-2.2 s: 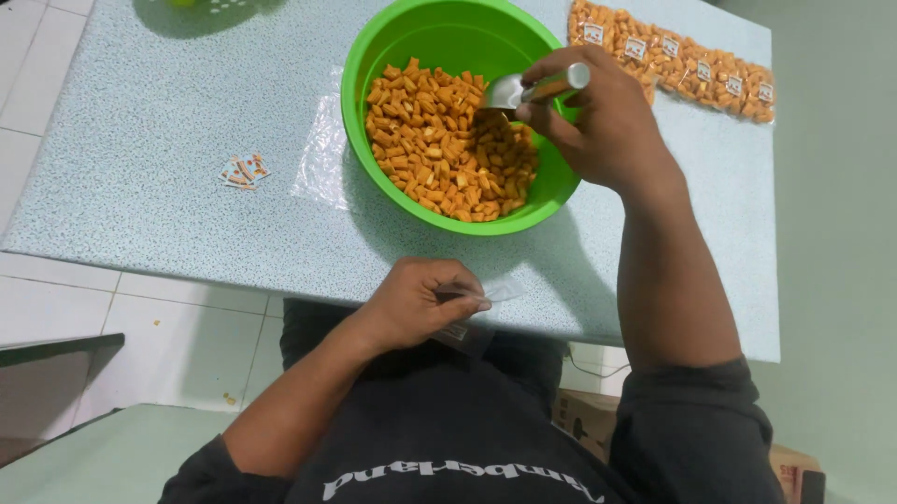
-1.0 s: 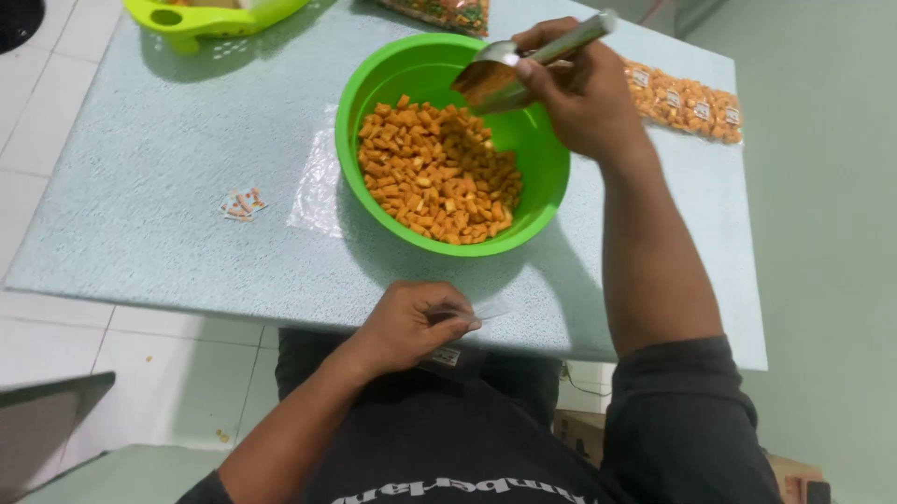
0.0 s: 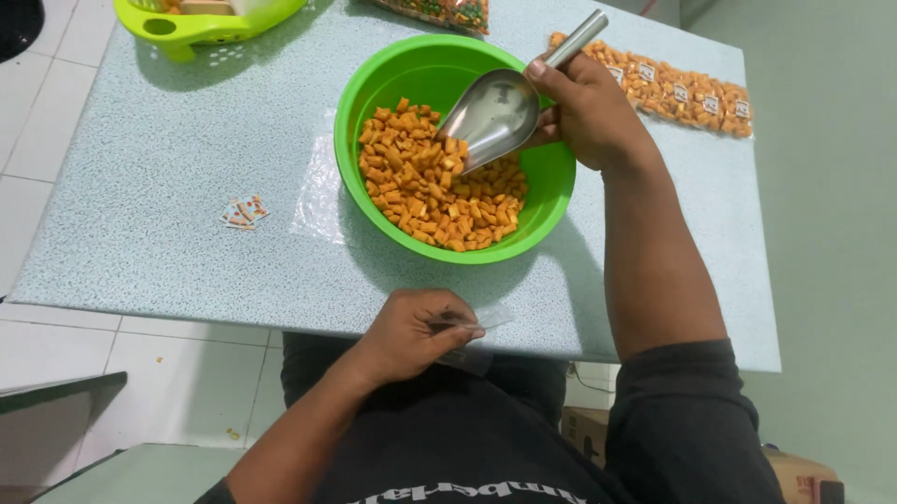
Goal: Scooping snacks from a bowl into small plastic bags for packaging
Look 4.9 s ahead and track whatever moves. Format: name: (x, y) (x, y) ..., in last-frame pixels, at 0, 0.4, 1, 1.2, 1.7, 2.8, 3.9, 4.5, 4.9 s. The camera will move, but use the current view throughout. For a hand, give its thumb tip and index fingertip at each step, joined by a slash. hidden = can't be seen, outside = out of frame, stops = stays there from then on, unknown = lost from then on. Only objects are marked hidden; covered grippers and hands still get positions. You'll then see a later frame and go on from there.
metal scoop: (505, 109) (517, 108) (548, 129) (551, 168) (537, 211) (529, 133) (523, 147) (527, 203) (510, 137)
small clear plastic bag with label: (462, 346) (455, 356) (443, 331) stops
left hand: (479, 334)/(473, 332) (480, 333)/(477, 331) (471, 314)/(464, 310) (472, 313)/(463, 310) (471, 315)/(464, 308) (471, 316)/(465, 311) (466, 311)/(471, 295) stops
right hand: (526, 65)/(529, 76) (551, 65)/(544, 78) (588, 82)/(576, 106) (585, 114)/(571, 126) (564, 167)/(550, 164) (566, 91)/(567, 96) (551, 102)/(553, 116) (557, 160)/(542, 151) (546, 93)/(549, 91)

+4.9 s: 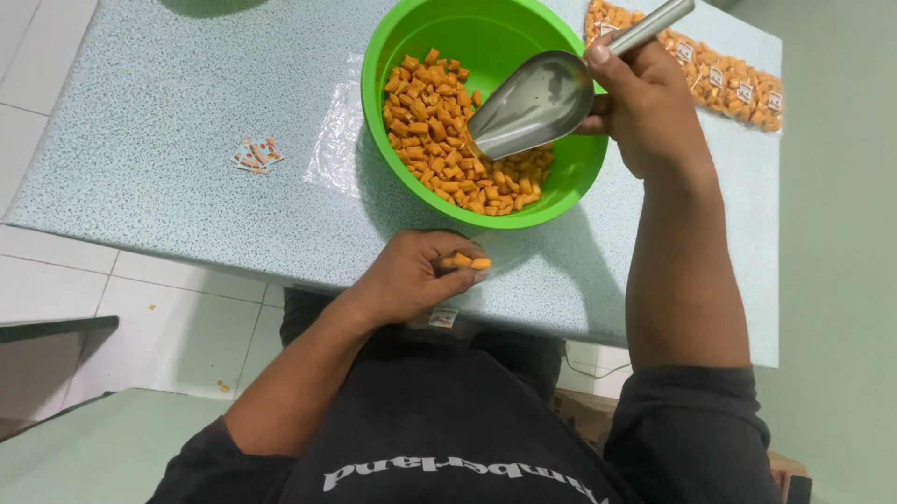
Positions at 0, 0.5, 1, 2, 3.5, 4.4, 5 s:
metal scoop: (547, 98) (523, 118) (523, 118) (555, 171) (514, 125) (502, 131) (540, 157)
right hand: (593, 51)/(595, 51) (552, 69)/(553, 80) (555, 67)/(552, 81) (593, 126)/(575, 114) (540, 71)/(541, 76) (519, 77)/(515, 79) (569, 97)/(561, 89)

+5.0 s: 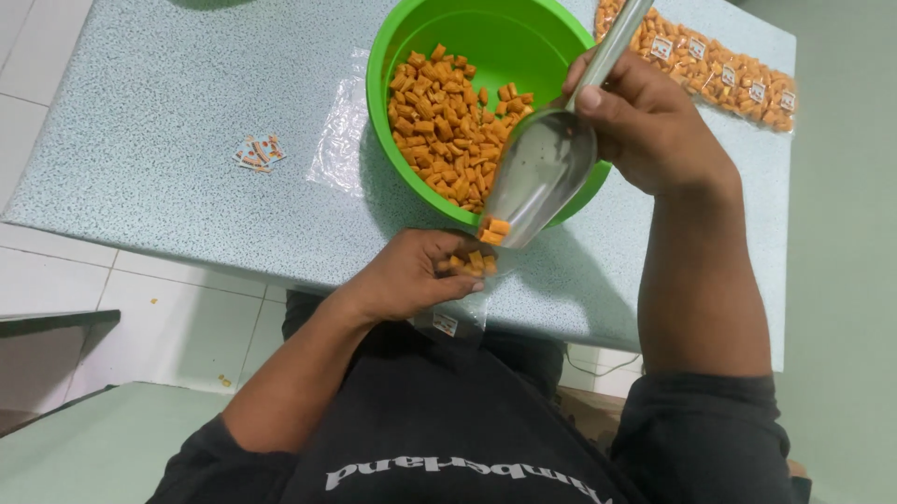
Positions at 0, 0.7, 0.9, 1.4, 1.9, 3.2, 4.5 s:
metal scoop: (549, 160) (523, 106) (516, 130) (523, 126) (547, 112) (554, 100) (494, 109)
right hand: (581, 98)/(573, 90) (557, 50)/(561, 51) (535, 74)/(536, 74) (545, 69)/(542, 71) (569, 54)/(563, 63) (604, 44)/(604, 43) (525, 59)/(527, 71)

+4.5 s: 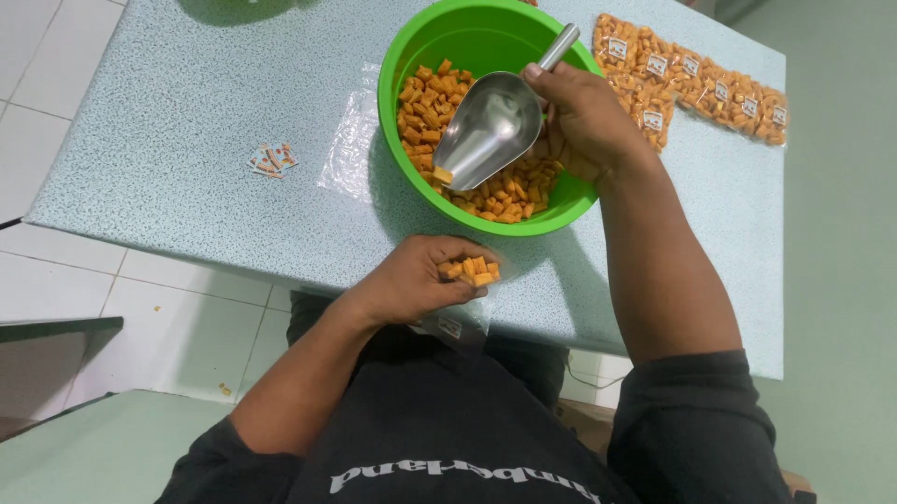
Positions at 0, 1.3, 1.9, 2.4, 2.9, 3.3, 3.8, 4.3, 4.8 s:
metal scoop: (498, 120) (547, 129) (541, 136) stops
small clear plastic bag with label: (458, 305) (463, 301) (510, 328) (534, 310) (532, 308) (533, 297) stops
left hand: (473, 291)/(498, 264) (484, 292)/(494, 260) (541, 304)/(554, 269) (560, 274)/(562, 254) (568, 275)/(566, 254) (538, 272)/(576, 242) (515, 277)/(554, 242) (542, 278)/(556, 252) (540, 282)/(547, 254)
right hand: (528, 72)/(531, 84) (576, 147)/(569, 125) (552, 289)/(558, 255) (595, 252)/(579, 256) (582, 255)/(568, 257) (590, 248)/(573, 248) stops

